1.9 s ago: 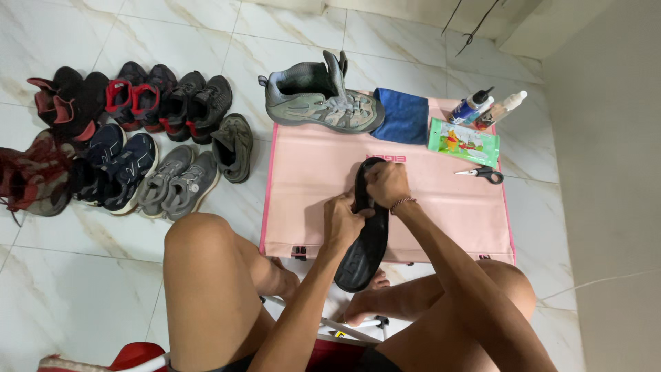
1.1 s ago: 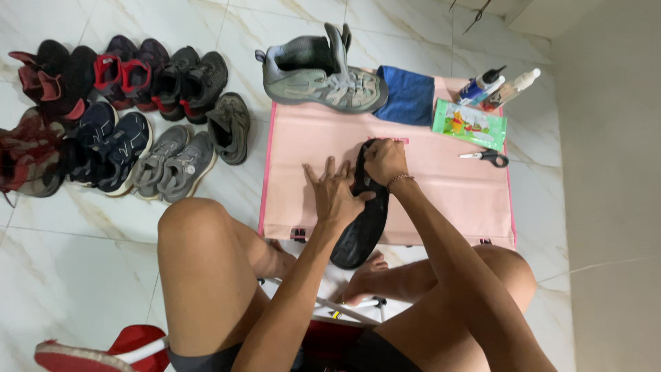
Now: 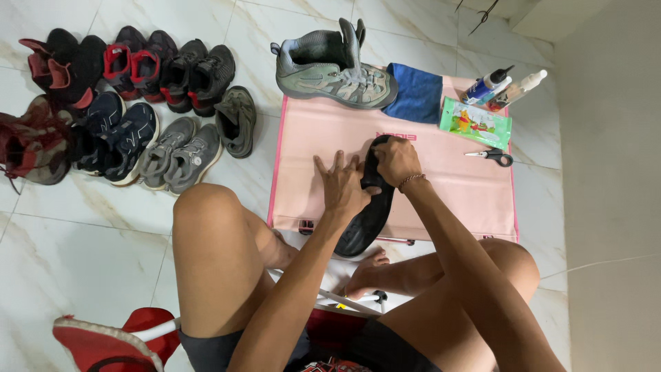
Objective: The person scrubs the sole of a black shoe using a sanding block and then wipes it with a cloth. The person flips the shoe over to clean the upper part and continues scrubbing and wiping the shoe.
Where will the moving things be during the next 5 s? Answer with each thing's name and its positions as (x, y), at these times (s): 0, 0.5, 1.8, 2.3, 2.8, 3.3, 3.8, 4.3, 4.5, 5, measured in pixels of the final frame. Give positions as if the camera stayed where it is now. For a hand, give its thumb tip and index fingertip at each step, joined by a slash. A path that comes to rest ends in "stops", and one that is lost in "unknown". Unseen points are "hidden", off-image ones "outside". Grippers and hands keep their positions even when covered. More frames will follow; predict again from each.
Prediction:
black rubber shoe sole: (372, 199) (375, 202) (378, 199) (374, 200) (371, 198) (371, 199) (369, 196) (371, 195) (367, 196) (387, 187)
folded maroon sandpaper: (372, 168) (370, 180) (441, 150) (382, 171) (374, 174) (377, 176) (388, 159) (415, 153) (395, 164) (402, 137)
left hand: (379, 189)/(365, 163) (370, 191)/(366, 177) (380, 190)/(366, 165) (372, 191)/(366, 169) (372, 188)/(363, 171) (364, 190)/(363, 177) (373, 189)/(362, 167) (370, 155)/(366, 151) (368, 151)/(365, 149) (392, 145)/(398, 116)
right hand: (379, 153)/(378, 155) (380, 172)/(373, 171) (443, 137)/(445, 131) (390, 160)/(391, 161) (383, 164)/(383, 169) (383, 168)/(382, 172) (392, 150)/(392, 155) (416, 140)/(415, 137) (401, 149)/(397, 146) (412, 126)/(407, 125)

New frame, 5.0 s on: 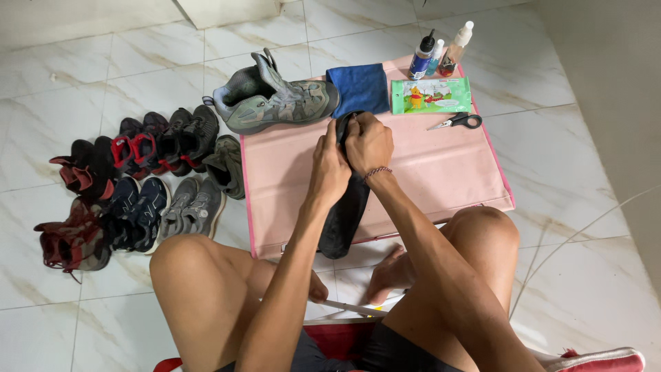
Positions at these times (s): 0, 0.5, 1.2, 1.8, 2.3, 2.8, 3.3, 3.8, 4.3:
black rubber shoe sole: (348, 189) (347, 186) (349, 182) (350, 174) (359, 150) (349, 143) (361, 166) (346, 173) (334, 194)
folded maroon sandpaper: (351, 136) (349, 141) (348, 142) (365, 131) (357, 143) (435, 119) (457, 105) (322, 123) (335, 155)
left hand: (337, 149)/(334, 120) (342, 165)/(340, 116) (339, 172)/(341, 123) (337, 160)/(321, 118) (342, 116)/(347, 91) (281, 64)/(341, 48) (291, 50)/(347, 25) (273, 72)/(325, 49) (275, 87)/(330, 55)
right hand: (354, 123)/(353, 123) (360, 118)/(353, 119) (353, 120)/(345, 123) (374, 113)/(366, 119) (358, 109)/(355, 116) (450, 91)/(443, 103) (476, 71)/(469, 90) (307, 76)/(325, 116) (329, 87)/(318, 121)

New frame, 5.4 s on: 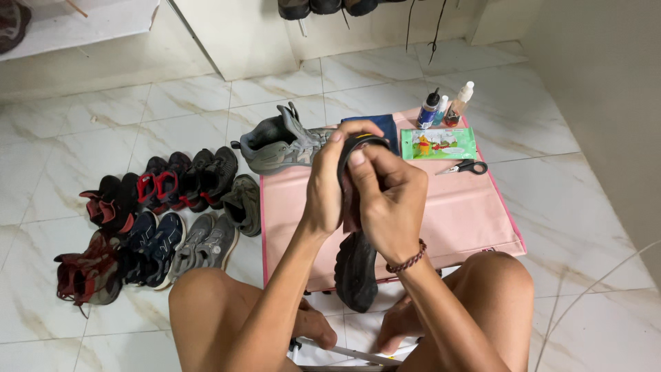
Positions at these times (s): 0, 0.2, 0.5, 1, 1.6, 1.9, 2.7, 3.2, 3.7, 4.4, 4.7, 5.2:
folded maroon sandpaper: (353, 196) (359, 193) (379, 186) (378, 213) (392, 205) (358, 195) (343, 201) (352, 208) (353, 207) (348, 213) (346, 217) (346, 209)
left hand: (338, 134)/(379, 133) (335, 138)/(368, 135) (334, 141)/(348, 147) (335, 178)/(330, 164) (337, 210)/(327, 200) (347, 218)/(327, 204) (347, 219)/(325, 212) (348, 217)/(322, 212) (347, 220)/(319, 207) (348, 220)/(322, 211) (343, 223)/(318, 212) (345, 226)/(322, 213)
right hand: (359, 154)/(345, 171) (362, 146)/(350, 158) (380, 170)/(370, 177) (380, 200)/(378, 199) (394, 195)/(394, 190) (354, 181)/(357, 183) (346, 198)/(347, 204) (359, 205)/(358, 208) (362, 204)/(364, 207) (354, 212)/(357, 218) (352, 219)/(354, 224) (347, 198)/(349, 203)

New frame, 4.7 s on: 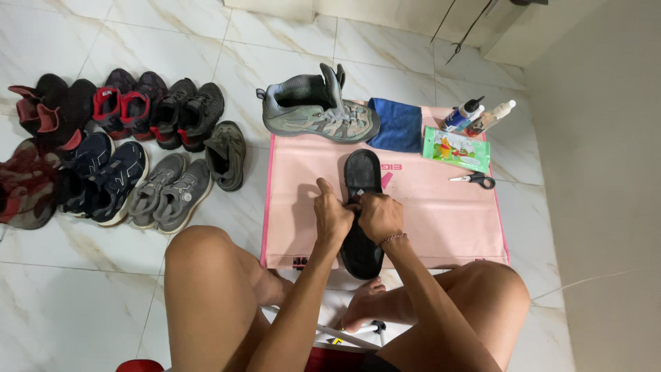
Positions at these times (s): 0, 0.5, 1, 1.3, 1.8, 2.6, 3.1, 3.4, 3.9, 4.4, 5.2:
folded maroon sandpaper: (356, 202) (353, 193) (355, 178) (361, 180) (358, 183) (359, 191) (359, 181) (356, 195) (353, 204) (357, 188) (410, 194)
left hand: (353, 207)/(331, 189) (354, 210)/(335, 192) (356, 210)/(351, 208) (357, 210)/(349, 195) (347, 214)/(345, 182) (341, 215)/(348, 181) (345, 213)/(344, 180) (337, 214)/(346, 180) (342, 209)/(347, 179) (347, 214)/(346, 179) (351, 194)/(350, 188)
right hand: (362, 205)/(362, 210) (359, 181)/(359, 187) (353, 173)/(349, 174) (360, 177)/(356, 183) (354, 179)/(351, 185) (357, 188)/(354, 194) (357, 175)/(352, 179) (355, 196)/(352, 202) (353, 204)/(352, 210) (361, 190)/(356, 195) (408, 195)/(402, 201)

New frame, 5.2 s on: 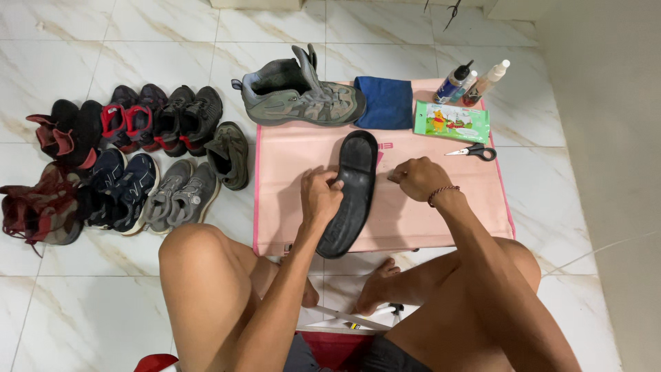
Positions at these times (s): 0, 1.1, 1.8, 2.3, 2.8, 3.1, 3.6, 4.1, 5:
black rubber shoe sole: (351, 194) (407, 143) (412, 124) (415, 121) (421, 110) (431, 104) (435, 105) (427, 116) (392, 162)
folded maroon sandpaper: (397, 177) (433, 198) stops
left hand: (343, 183)/(341, 177) (374, 168)/(386, 141) (356, 158)/(358, 155) (337, 139)/(340, 145) (318, 134)/(383, 122) (351, 147)/(380, 113) (385, 157)/(407, 127) (415, 90)/(423, 69) (368, 116)/(374, 131)
right hand: (401, 177)/(397, 184) (422, 125)/(415, 128) (435, 131)/(438, 112) (440, 138)/(434, 119) (444, 133)/(435, 107) (455, 130)/(441, 106) (453, 130)/(450, 109) (449, 136)/(438, 106) (416, 143)/(416, 147)

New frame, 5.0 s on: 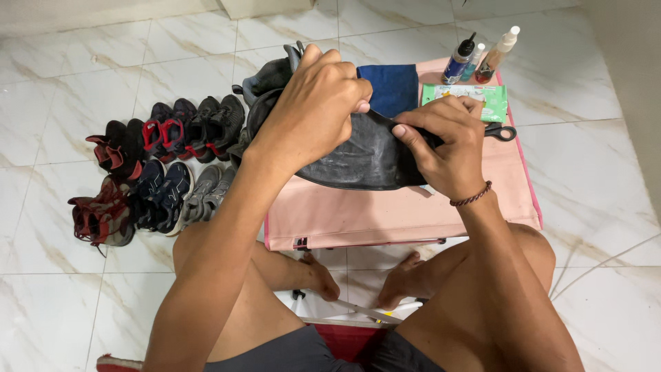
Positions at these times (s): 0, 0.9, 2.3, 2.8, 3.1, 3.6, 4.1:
black rubber shoe sole: (372, 145) (364, 136) (392, 115) (413, 127) (413, 131) (418, 127) (384, 137)
left hand: (342, 100)/(349, 115) (343, 97)/(344, 103) (319, 98)/(315, 67) (305, 104)/(301, 83) (302, 66)/(273, 49) (283, 63)/(301, 57) (277, 49)/(294, 44)
right hand: (394, 123)/(397, 126) (369, 109)/(371, 102) (397, 75)/(404, 83) (409, 74)/(419, 90) (410, 80)/(419, 99) (430, 70)/(436, 105) (394, 86)/(398, 75)

